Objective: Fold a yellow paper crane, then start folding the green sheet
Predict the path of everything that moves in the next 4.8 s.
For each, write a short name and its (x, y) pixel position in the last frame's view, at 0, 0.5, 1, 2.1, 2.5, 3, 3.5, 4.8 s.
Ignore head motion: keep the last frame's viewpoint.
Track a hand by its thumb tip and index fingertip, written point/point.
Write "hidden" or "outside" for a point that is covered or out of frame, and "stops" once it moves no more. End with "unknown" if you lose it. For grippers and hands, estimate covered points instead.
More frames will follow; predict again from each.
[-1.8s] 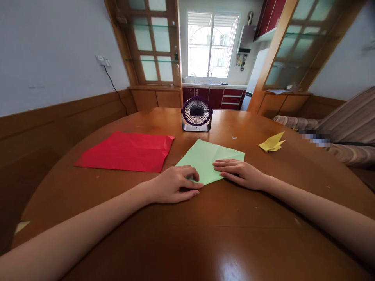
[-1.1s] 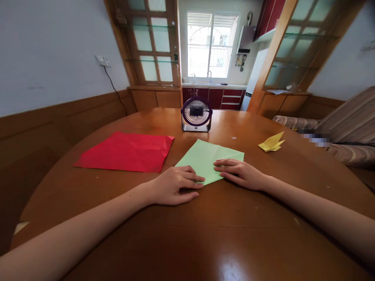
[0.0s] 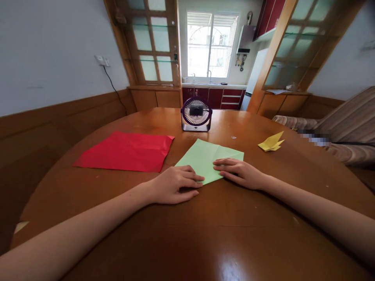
left hand: (196, 193)/(205, 190) (196, 192)/(203, 190) (197, 195)/(204, 190) (205, 194)/(209, 185) (207, 179)/(214, 176) (209, 181)/(212, 177) (208, 181)/(213, 168) (208, 182)/(212, 172)

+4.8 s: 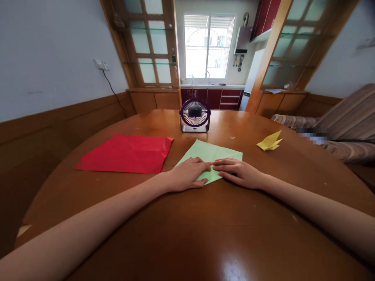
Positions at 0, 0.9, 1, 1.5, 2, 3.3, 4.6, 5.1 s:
left hand: (207, 182)/(211, 172) (206, 180)/(210, 173) (206, 178)/(210, 173) (206, 187)/(213, 170) (206, 187)/(212, 171) (204, 186)/(209, 171) (204, 187)/(210, 167) (205, 189)/(210, 165)
right hand: (221, 175)/(212, 171) (222, 190)/(208, 184) stops

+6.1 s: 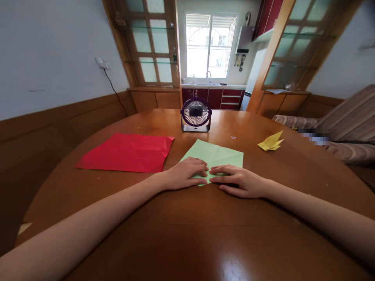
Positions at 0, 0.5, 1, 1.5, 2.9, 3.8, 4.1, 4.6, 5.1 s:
left hand: (208, 183)/(207, 179) (206, 183)/(206, 180) (206, 184)/(207, 182) (206, 185)/(209, 170) (207, 186)/(208, 172) (206, 185)/(208, 175) stops
right hand: (223, 189)/(209, 182) (219, 180)/(212, 173) (219, 181)/(212, 172) (219, 182)/(212, 173) (219, 181)/(212, 173) stops

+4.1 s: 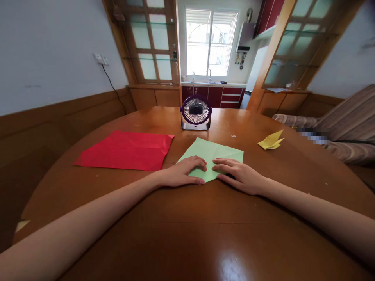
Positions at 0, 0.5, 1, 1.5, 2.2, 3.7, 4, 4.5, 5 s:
left hand: (206, 183)/(207, 172) (206, 183)/(207, 172) (206, 184)/(209, 173) (205, 184)/(210, 182) (213, 182)/(211, 175) (210, 185)/(209, 175) (211, 186)/(209, 174) (212, 186)/(210, 174) (218, 178)/(211, 173)
right hand: (219, 177)/(212, 171) (219, 177)/(212, 171) (219, 177)/(212, 171) (220, 177)/(212, 171) (220, 177)/(211, 171) (223, 189)/(211, 185) (226, 186)/(217, 183) (245, 178)/(240, 178) (237, 176)/(226, 174)

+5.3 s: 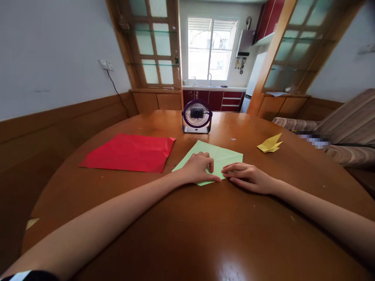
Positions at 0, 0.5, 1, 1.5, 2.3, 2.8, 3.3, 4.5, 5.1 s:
light green paper sheet: (212, 160) (211, 160) (209, 159) (213, 162) (218, 183) (216, 184) (212, 192) stops
left hand: (222, 181)/(211, 173) (209, 187)/(215, 161) (209, 187)/(218, 180) (209, 184)/(207, 181) (199, 179)/(208, 172) (201, 177)/(207, 167) (199, 176)/(204, 166) (202, 176)/(202, 166) (199, 163)/(201, 164)
right hand: (233, 181)/(223, 179) (234, 181)/(224, 180) (233, 185)/(222, 180) (233, 172)/(223, 169) (227, 161)/(222, 161) (217, 168)/(211, 160) (215, 174)/(211, 166) stops

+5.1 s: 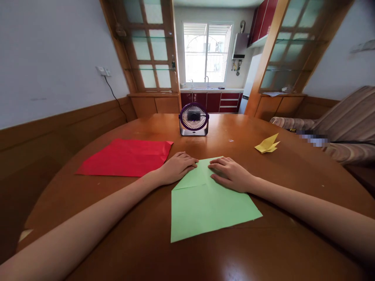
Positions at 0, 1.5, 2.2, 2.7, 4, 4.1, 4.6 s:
left hand: (196, 167)/(198, 168) (182, 188)/(194, 165) (199, 179)/(200, 163) (199, 179)/(199, 163) (199, 180)/(203, 175) (199, 180)/(204, 172) (200, 180)/(205, 172)
right hand: (212, 177)/(208, 169) (212, 176)/(207, 168) (215, 162)/(213, 156) (215, 167)/(217, 158) (218, 183)/(206, 172) (218, 183)/(206, 173) (219, 184)/(206, 176)

